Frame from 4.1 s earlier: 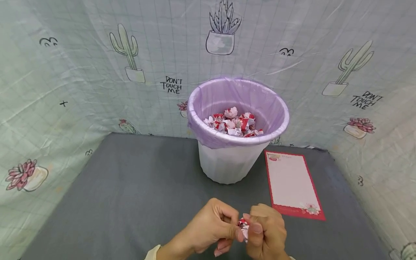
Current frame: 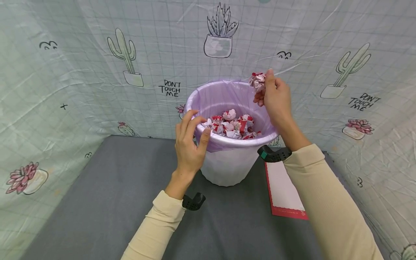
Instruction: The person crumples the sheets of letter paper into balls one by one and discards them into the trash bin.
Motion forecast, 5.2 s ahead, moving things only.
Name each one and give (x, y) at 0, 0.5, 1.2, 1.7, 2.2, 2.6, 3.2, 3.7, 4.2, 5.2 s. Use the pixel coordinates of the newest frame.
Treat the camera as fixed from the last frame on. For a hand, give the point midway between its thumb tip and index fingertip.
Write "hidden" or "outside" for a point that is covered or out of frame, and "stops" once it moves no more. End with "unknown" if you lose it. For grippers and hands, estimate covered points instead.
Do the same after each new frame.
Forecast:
crumpled red and white paper ball: (258, 82) (221, 116) (221, 116) (221, 116) (221, 116) hidden hidden hidden hidden hidden
red-bordered letter paper sheet: (283, 186) (283, 186) (283, 186) (283, 186) (283, 186) (283, 186) (296, 186) (286, 194) (294, 198) (269, 190)
left hand: (206, 125) (206, 126) (204, 125) (214, 171) (260, 202) (264, 196) (260, 194) (256, 197) (255, 199) (254, 217)
right hand: (261, 79) (260, 79) (312, 130) (314, 157) (313, 184) (312, 196) (293, 208) (284, 217) (285, 199) (242, 209)

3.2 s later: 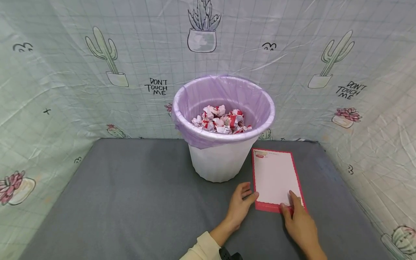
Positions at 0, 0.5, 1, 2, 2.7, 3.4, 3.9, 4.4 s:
red-bordered letter paper sheet: (277, 179) (267, 188) (263, 193) (236, 186) (230, 189) (223, 203) (214, 224) (201, 225)
left hand: (253, 188) (248, 192) (246, 194) (244, 212) (221, 191) (209, 179) (219, 184) (215, 194)
right hand: (285, 200) (277, 210) (276, 192) (233, 205) (233, 217) (230, 221) (223, 216) (220, 216)

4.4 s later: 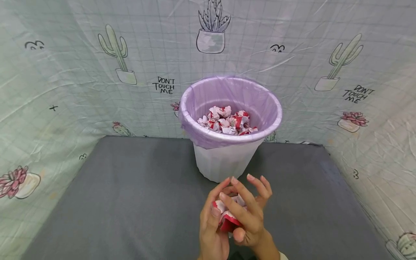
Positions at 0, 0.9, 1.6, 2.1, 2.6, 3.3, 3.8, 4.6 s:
red-bordered letter paper sheet: (227, 214) (213, 215) (230, 220) (233, 216) (189, 208) (214, 206) (216, 211) (241, 209)
left hand: (222, 193) (186, 187) (221, 210) (223, 210) (177, 196) (199, 183) (207, 187) (239, 210)
right hand: (229, 214) (257, 185) (242, 224) unknown

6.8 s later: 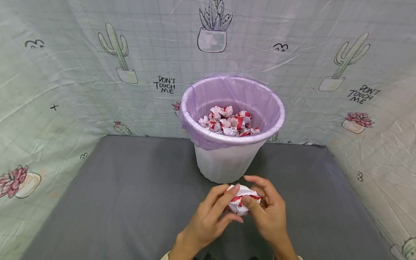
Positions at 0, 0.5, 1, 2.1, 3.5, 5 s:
red-bordered letter paper sheet: (242, 200) (241, 203) (246, 209) (232, 209) (232, 209) (239, 199)
left hand: (240, 206) (236, 207) (237, 210) (225, 202) (232, 207) (232, 202)
right hand: (243, 190) (243, 194) (242, 214) (237, 220) (235, 211) (238, 205)

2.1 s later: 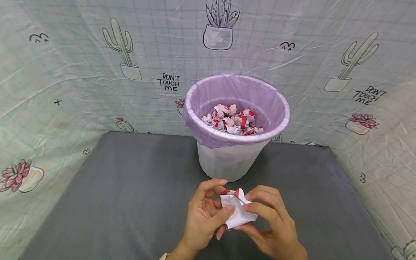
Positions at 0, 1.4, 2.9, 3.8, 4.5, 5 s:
red-bordered letter paper sheet: (237, 209) (237, 208) (244, 199) (237, 219) (236, 223) (238, 213)
left hand: (230, 201) (237, 206) (237, 201) (232, 218) (228, 217) (229, 213)
right hand: (242, 220) (240, 210) (243, 205) (237, 221) (238, 215) (240, 215)

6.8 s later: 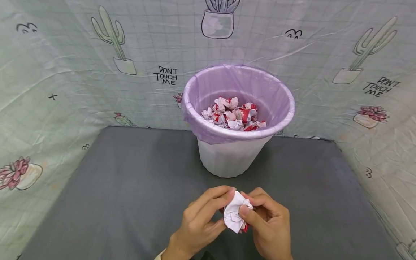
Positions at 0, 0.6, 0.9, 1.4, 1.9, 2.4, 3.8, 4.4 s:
red-bordered letter paper sheet: (237, 212) (231, 199) (232, 203) (233, 198) (240, 208) (231, 205) (228, 206) (229, 197)
left hand: (232, 201) (232, 199) (230, 201) (231, 204) (233, 212) (228, 211) (231, 209) (226, 206)
right hand: (239, 205) (235, 204) (233, 210) (234, 208) (245, 201) (238, 198) (233, 212) (233, 195)

